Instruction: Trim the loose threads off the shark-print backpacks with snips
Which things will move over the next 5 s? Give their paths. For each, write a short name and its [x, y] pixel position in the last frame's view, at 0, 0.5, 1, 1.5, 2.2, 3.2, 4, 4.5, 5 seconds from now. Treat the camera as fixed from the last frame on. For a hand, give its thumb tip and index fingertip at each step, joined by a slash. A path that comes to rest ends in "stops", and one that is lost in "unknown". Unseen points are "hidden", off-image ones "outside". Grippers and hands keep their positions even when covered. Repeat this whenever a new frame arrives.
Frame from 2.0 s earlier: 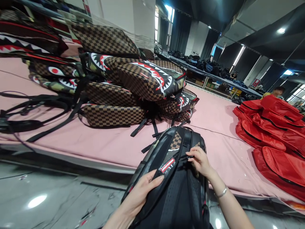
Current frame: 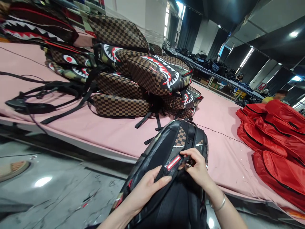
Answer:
checkered and camo shark-print backpack: [169, 180] [170, 179] [172, 174] [173, 171] [172, 173] [171, 178] [169, 179] [169, 178] hidden
red-handled thread snips: [189, 162] [192, 160] [198, 186] [198, 175] [197, 168] [195, 159] [188, 163] [191, 156] [215, 167]
left hand: [172, 178]/[176, 168] [174, 182]/[177, 171] [174, 183]/[176, 169] [175, 184]/[177, 170] [175, 190]/[179, 173] [174, 194]/[180, 176] [175, 192]/[181, 177] [172, 187]/[177, 172] unknown
right hand: [182, 164]/[181, 155] [195, 156]/[192, 157] [194, 169]/[192, 166] [190, 176]/[192, 172] [191, 173]/[193, 170] [195, 163]/[193, 159] [186, 173]/[184, 169] [187, 163]/[187, 156] [212, 155]/[211, 160]

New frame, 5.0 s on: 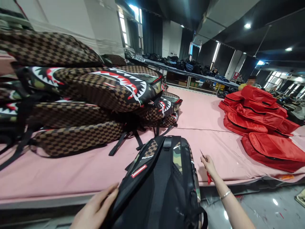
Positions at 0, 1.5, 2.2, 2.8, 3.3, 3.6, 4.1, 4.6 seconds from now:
checkered and camo shark-print backpack: hidden [164, 150] [170, 151] [170, 151] [173, 152] [172, 153] [170, 153] [165, 155]
red-handled thread snips: [206, 167] [191, 177] [201, 186] [199, 182] [204, 179] [203, 159] [200, 145] [197, 143]
right hand: [201, 156]/[202, 160] [188, 175]/[190, 164] [201, 170]/[192, 179] [197, 164]/[191, 175] [202, 163]/[195, 172] [200, 147]/[199, 147] [193, 140]/[194, 141] [192, 140]/[193, 142]

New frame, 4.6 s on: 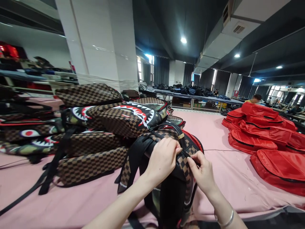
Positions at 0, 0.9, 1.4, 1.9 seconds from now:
checkered and camo shark-print backpack: [166, 175] [182, 166] [180, 171] [182, 170]
red-handled thread snips: [194, 162] [216, 146] [200, 157] [199, 155]
left hand: [179, 146]/[178, 153] [166, 187]/[165, 168] [176, 159]/[180, 158] [186, 143]/[185, 145]
right hand: [190, 159]/[191, 161] [212, 139]/[211, 137] [198, 159]/[195, 151] [199, 156]/[197, 156]

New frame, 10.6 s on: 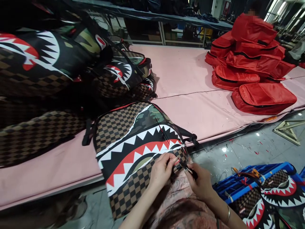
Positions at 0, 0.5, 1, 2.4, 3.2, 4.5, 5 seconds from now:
red-handled thread snips: [190, 171] [197, 173] hidden [177, 187] [183, 191] [185, 157] [176, 165]
left hand: [175, 158]/[175, 162] [173, 152]/[177, 157] [179, 156]/[179, 159] [164, 168]/[165, 172] [157, 175]/[158, 179] [170, 196]/[177, 190] [171, 197]/[177, 191]

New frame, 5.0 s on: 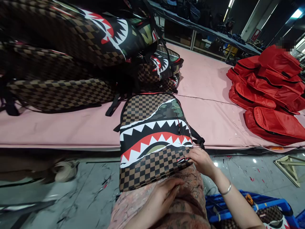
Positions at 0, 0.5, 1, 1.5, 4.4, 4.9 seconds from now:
red-handled thread snips: [186, 160] [202, 150] [198, 153] [198, 152] hidden hidden
right hand: [190, 159]/[185, 158] [201, 154]/[198, 150] [199, 155]/[197, 153] [199, 154]/[197, 152] unknown

